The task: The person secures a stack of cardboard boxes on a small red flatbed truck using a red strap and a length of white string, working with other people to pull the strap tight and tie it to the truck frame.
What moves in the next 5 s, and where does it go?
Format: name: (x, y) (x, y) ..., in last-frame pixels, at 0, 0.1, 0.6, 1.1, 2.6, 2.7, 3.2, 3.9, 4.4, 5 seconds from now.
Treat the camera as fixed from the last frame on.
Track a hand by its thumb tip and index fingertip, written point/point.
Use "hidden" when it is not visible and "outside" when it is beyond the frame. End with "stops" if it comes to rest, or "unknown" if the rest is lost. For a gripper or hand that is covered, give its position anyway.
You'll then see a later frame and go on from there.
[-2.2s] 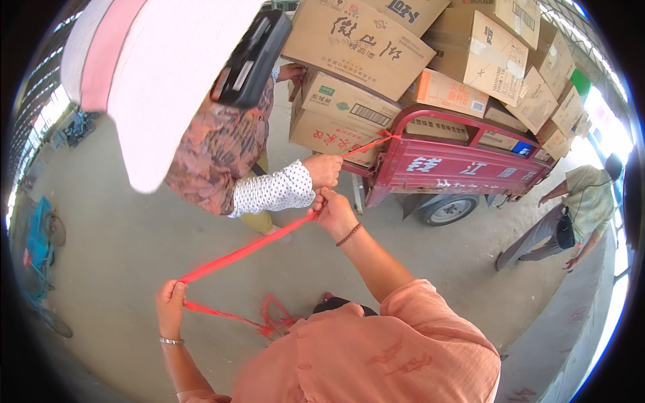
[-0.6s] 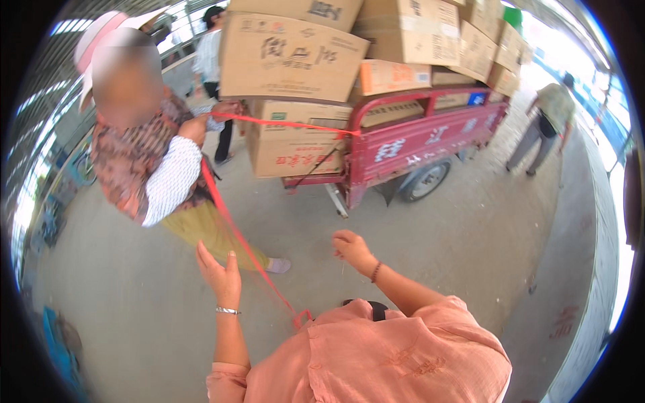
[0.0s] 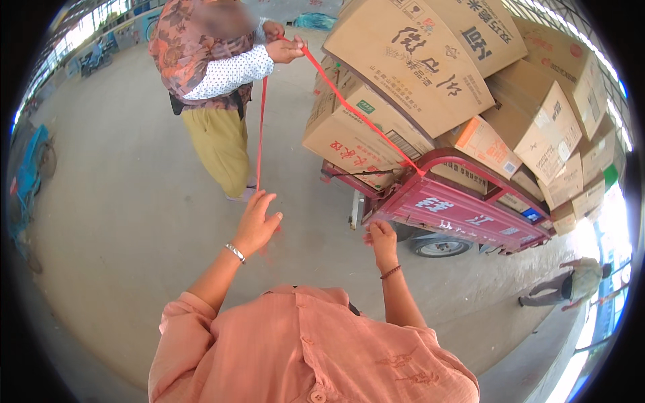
red strap: (338, 96) (338, 96) (338, 96) (386, 24) outside outside (390, 14) (372, 4) stops
left hand: (278, 216)/(272, 196) (287, 209)/(282, 190) (345, 81)/(333, 58) (383, 5)/outside (382, 5)/outside (389, 4)/outside outside (371, 9)/outside stops
right hand: (372, 225)/(369, 222) (378, 214)/(376, 212) (407, 97)/(420, 79) (399, 64)/(401, 66) (415, 19)/outside (416, 16)/outside (422, 20)/outside (410, 41)/(425, 20) (409, 40)/(432, 21) (396, 31)/(419, 13)

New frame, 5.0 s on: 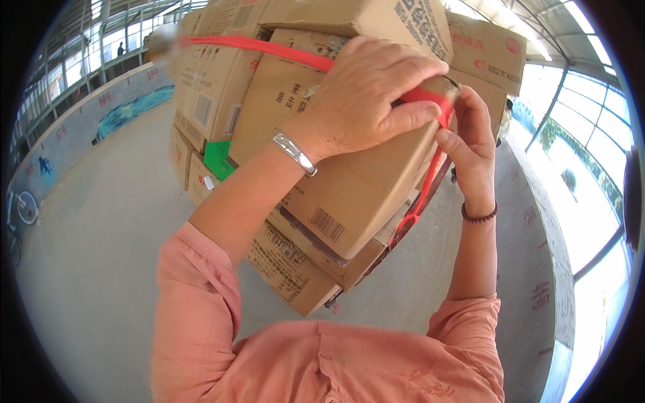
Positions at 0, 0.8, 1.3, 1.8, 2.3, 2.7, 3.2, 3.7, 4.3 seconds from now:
red strap: (423, 97) (373, 78) (343, 118) (344, 124) (363, 87) (379, 74) (385, 72) (321, 33) (321, 33)
left hand: (433, 116)/(441, 70) (430, 109)/(425, 58) (436, 105)/(439, 63) (438, 132)/(433, 70) (400, 102)/(422, 72) (424, 70)/(421, 67) (414, 63)/(414, 63) (393, 98)/(405, 53) (360, 139)/(339, 79)
right hand: (438, 133)/(455, 87) (430, 140)/(455, 83) (433, 185)/(459, 139) (422, 145)/(456, 112) (451, 115)/(449, 90) (453, 102)/(443, 94) (449, 102)/(439, 86) (448, 106)/(439, 76) (429, 134)/(464, 81)

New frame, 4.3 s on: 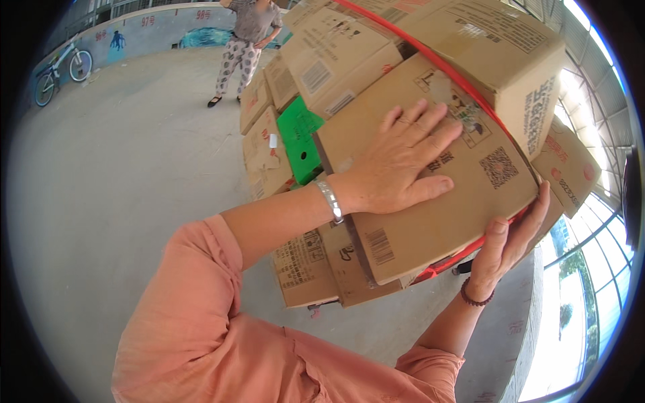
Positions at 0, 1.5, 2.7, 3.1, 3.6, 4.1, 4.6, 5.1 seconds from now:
red strap: (453, 77) (453, 77) (418, 50) (409, 47) (417, 61) (418, 62) (427, 74) (426, 72)
left hand: (444, 184)/(454, 123) (262, 68)/(268, 54) (322, 54)/(332, 52) (380, 36)/(389, 35) (397, 43)/(397, 42) (395, 45)/(397, 45) stops
right hand: (504, 215)/(545, 184) (323, 63)/(342, 49) (340, 3)/(344, 2) (342, 2)/(344, 3) (339, 3)/(340, 3) (341, 3)/(340, 4) (350, 4)/(356, 1) (390, 43)/(392, 40)

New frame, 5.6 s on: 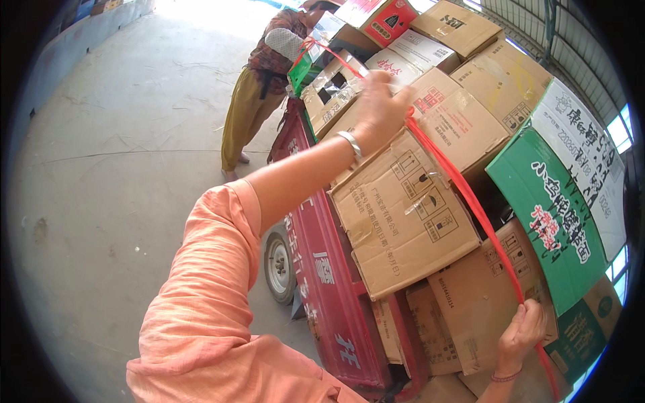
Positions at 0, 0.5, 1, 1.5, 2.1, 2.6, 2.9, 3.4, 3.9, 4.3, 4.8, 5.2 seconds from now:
red strap: (453, 176) (429, 154) (422, 146) (419, 143) (418, 141) (420, 147) (420, 147) (422, 146) stops
left hand: (415, 100)/(400, 94) (365, 66)/(364, 69) (353, 74)/(347, 72) (355, 79)/(352, 81) (344, 66)/(349, 65) (344, 71)/(351, 69) (344, 68)/(351, 69) (358, 66)/(357, 71) (356, 69)/(363, 69) (354, 70)/(361, 72) (349, 66)/(355, 67) (353, 65)/(357, 66)
right hand: (523, 307)/(526, 304) (522, 311)/(522, 310) (521, 309)/(521, 309) (520, 303)/(521, 301) (520, 304)/(521, 301) (519, 307)/(520, 305) (519, 305)/(519, 302) (519, 305)/(520, 303) (521, 313)/(521, 314) (519, 306)/(520, 306) (517, 300)/(518, 301) (515, 295)/(515, 298)

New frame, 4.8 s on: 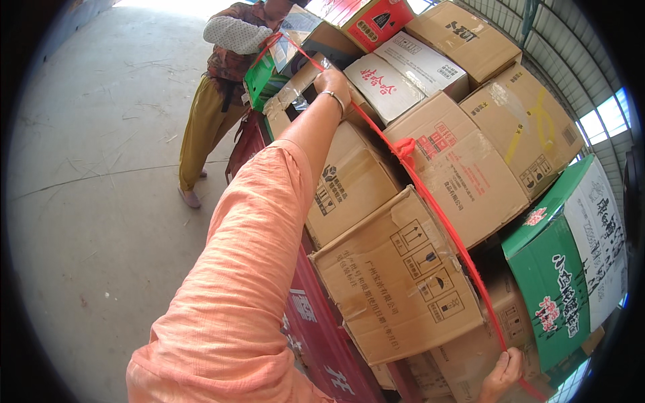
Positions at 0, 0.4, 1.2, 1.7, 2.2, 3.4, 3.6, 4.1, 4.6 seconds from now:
red strap: (421, 186) (420, 186) (419, 174) (418, 174) (417, 171) stops
left hand: (323, 74)/(331, 75) (327, 71)/(332, 72) (332, 75)/(337, 74) (336, 73)/(340, 76) (333, 69)/(338, 72) (337, 75)/(344, 79) stops

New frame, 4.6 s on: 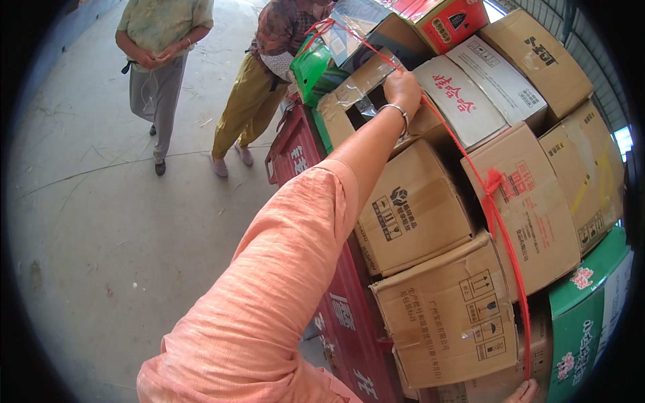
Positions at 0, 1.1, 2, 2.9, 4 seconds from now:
left hand: (406, 75)/(414, 80) (409, 74)/(417, 81) (409, 78)/(419, 83) (410, 77)/(417, 84) (362, 169)/(362, 181)

